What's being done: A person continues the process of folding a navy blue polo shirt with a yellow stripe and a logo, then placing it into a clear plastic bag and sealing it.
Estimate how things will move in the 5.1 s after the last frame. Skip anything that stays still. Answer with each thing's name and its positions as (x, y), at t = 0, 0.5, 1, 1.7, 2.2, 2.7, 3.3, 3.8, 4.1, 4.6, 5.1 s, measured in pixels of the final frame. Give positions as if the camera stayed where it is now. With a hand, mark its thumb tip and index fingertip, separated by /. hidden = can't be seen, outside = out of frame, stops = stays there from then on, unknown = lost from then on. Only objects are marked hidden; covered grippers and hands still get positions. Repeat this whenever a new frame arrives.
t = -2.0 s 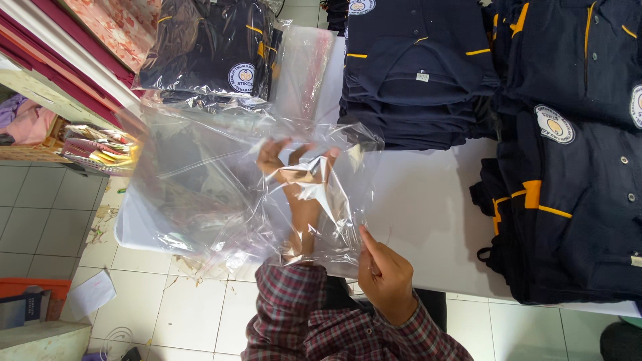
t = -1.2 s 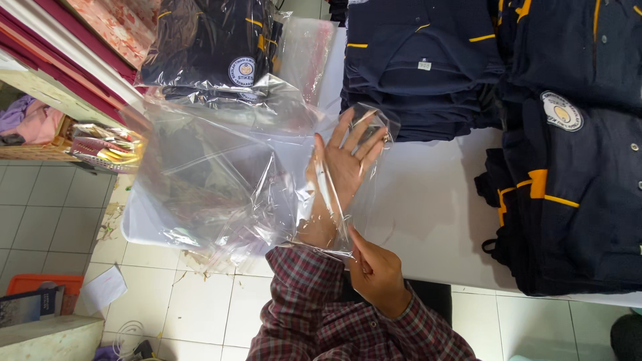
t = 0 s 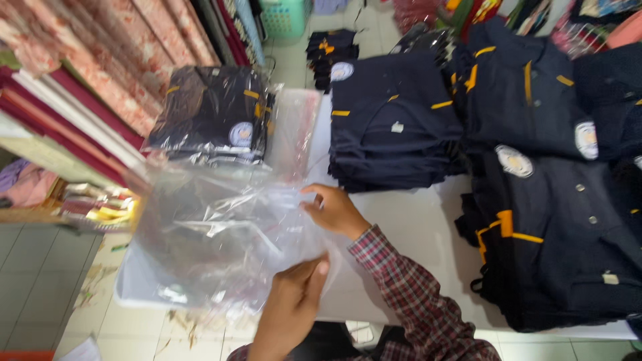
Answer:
clear plastic bag: (276, 241) (310, 251) stops
folded navy polo shirt set: (393, 97) (393, 97) (383, 104) (384, 98) (385, 83) (374, 97) (378, 94) (375, 95) (376, 104) (377, 142) (371, 252)
left hand: (327, 271)/(330, 260) (327, 100)/(323, 110) (358, 98)/(332, 103) (369, 90)/(358, 98) (358, 81)/(353, 85) (353, 89)/(337, 85) (356, 85)/(344, 84) (347, 87)/(345, 93) (347, 93)/(331, 87) (349, 137)/(329, 114) (349, 243)/(333, 206)
right hand: (303, 209)/(301, 199) (403, 123)/(406, 102) (406, 93)/(437, 85) (410, 95)/(437, 89) (416, 78)/(428, 73) (399, 92)/(422, 98) (407, 84)/(421, 98) (407, 83)/(415, 94) (411, 104)/(416, 100) (419, 154)/(431, 133) (401, 273)/(393, 255)

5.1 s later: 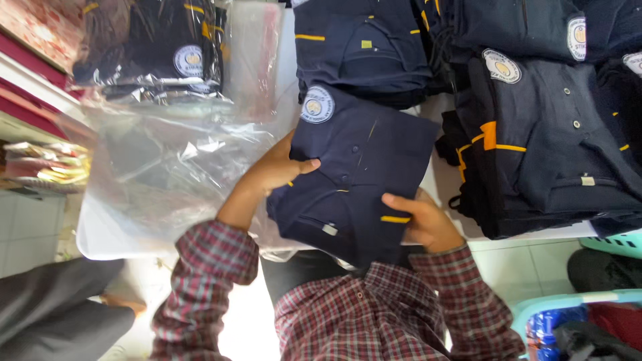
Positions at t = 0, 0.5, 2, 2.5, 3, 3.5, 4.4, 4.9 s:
folded navy polo shirt set: (353, 175) (361, 184) (344, 188) (357, 173) (358, 167) (368, 170) (383, 166) (377, 164)
left hand: (330, 168)/(309, 130) (348, 154)/(359, 127) (326, 232)/(310, 212) (332, 179)/(318, 169) (338, 184)/(321, 167) (345, 203)/(331, 165) (364, 198)/(348, 164) (371, 207)/(358, 168)
right hand: (384, 194)/(376, 177) (363, 225)/(359, 221) (380, 185)/(384, 174) (388, 189)/(385, 172) (359, 185)/(374, 160) (369, 179)/(399, 159) (372, 189)/(391, 147) (355, 197)/(375, 151)

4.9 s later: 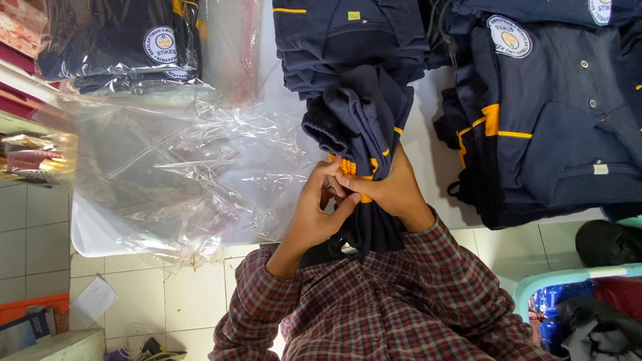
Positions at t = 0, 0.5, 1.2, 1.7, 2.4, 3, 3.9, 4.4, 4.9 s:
clear plastic bag: (236, 170) (236, 170) (236, 170) (234, 167) (213, 198) (252, 167) (195, 133) (225, 117) (202, 104)
folded navy polo shirt set: (363, 155) (364, 155) (357, 156) (402, 161) (393, 160) (398, 156) (393, 168) (309, 205) (296, 190)
left hand: (357, 202)/(342, 161) (352, 215)/(345, 162) (218, 228)/(228, 204) (265, 164)/(270, 146) (207, 213)/(206, 213) (288, 204)/(280, 181) (216, 167)/(221, 163) (244, 157)/(246, 154) (191, 146)/(198, 131)
right hand: (341, 191)/(362, 140) (345, 187)/(363, 141) (350, 186)/(383, 153) (387, 188)/(416, 145) (384, 193)/(405, 149) (386, 197)/(407, 150) (396, 216)/(408, 155) (329, 228)/(303, 188) (332, 213)/(282, 161)

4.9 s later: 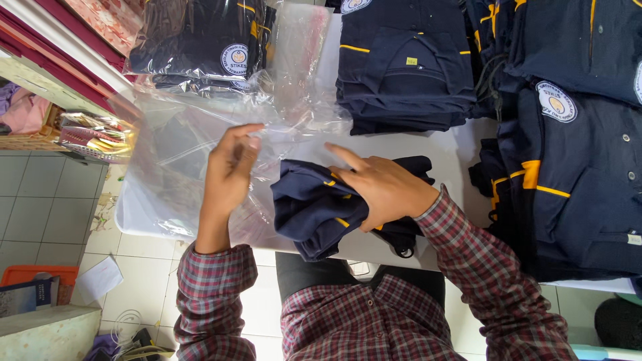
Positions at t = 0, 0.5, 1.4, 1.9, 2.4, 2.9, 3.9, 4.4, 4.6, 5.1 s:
clear plastic bag: (291, 115) (286, 125) (340, 157) (338, 159) (342, 154) (347, 149) (334, 148) (335, 143) (333, 140) (328, 137)
folded navy polo shirt set: (336, 206) (325, 206) (388, 278) (369, 244) (370, 207) (372, 202) (355, 196) stops
left hand: (254, 149)/(262, 137) (250, 133)/(259, 132) (312, 186)/(323, 174) (321, 212)/(323, 179) (313, 223)/(303, 197) (311, 229)/(315, 224) (335, 220)/(326, 197) (337, 224)/(336, 205) (342, 226)/(329, 207) (349, 212)/(350, 208)
right hand: (366, 234)/(328, 177) (361, 231)/(314, 175) (395, 300)/(388, 240) (373, 268)/(383, 211) (370, 248)/(393, 207) (364, 228)/(385, 198) (350, 220)/(385, 170) (353, 224)/(381, 173) (371, 225)/(367, 201) (337, 251)/(333, 225)

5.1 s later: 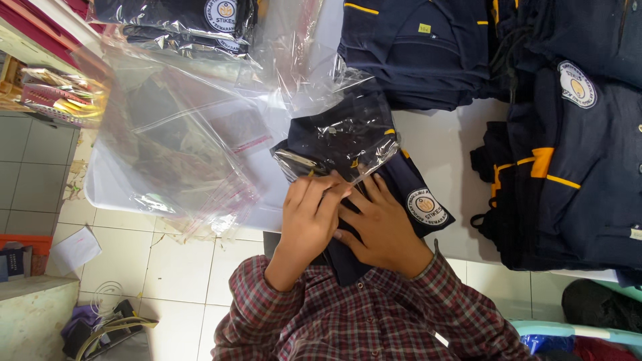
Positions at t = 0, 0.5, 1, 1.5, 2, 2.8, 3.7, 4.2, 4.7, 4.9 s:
clear plastic bag: (326, 110) (332, 107) (324, 118) (325, 119) (321, 112) (321, 118) (321, 118) (324, 113) (321, 105) (314, 96)
folded navy polo shirt set: (356, 175) (360, 173) (357, 185) (355, 188) (355, 181) (347, 190) stops
left hand: (345, 195)/(347, 190) (362, 183)/(358, 181) (320, 210)/(298, 194) (292, 196)/(300, 189) (318, 207)/(316, 201) (282, 195)/(288, 189) (264, 199)/(261, 195) (295, 165)/(279, 142) (241, 156)/(242, 152) (233, 162)/(232, 161)
right hand: (330, 235)/(327, 207) (340, 215)/(339, 177) (403, 196)/(431, 172) (391, 208)/(415, 187) (307, 254)/(311, 213) (343, 176)/(335, 174) (350, 185)/(343, 178) (373, 196)/(373, 163) (353, 173)/(349, 172) (380, 148)/(375, 149)

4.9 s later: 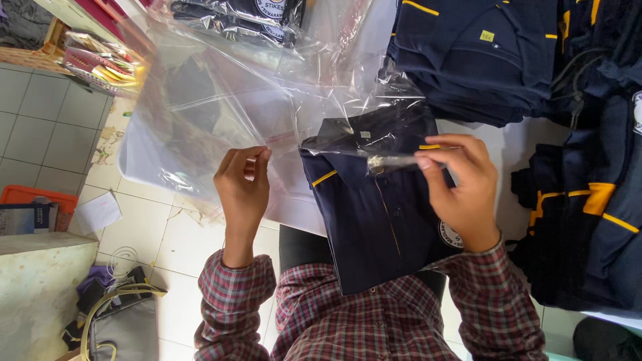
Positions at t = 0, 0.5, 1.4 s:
clear plastic bag: (356, 95) (367, 123) (376, 130)
left hand: (264, 154)/(263, 153) (344, 221)/(326, 209) (323, 184)/(312, 183)
right hand: (421, 160)/(415, 160) (459, 159)/(456, 141) (427, 207)/(457, 166)

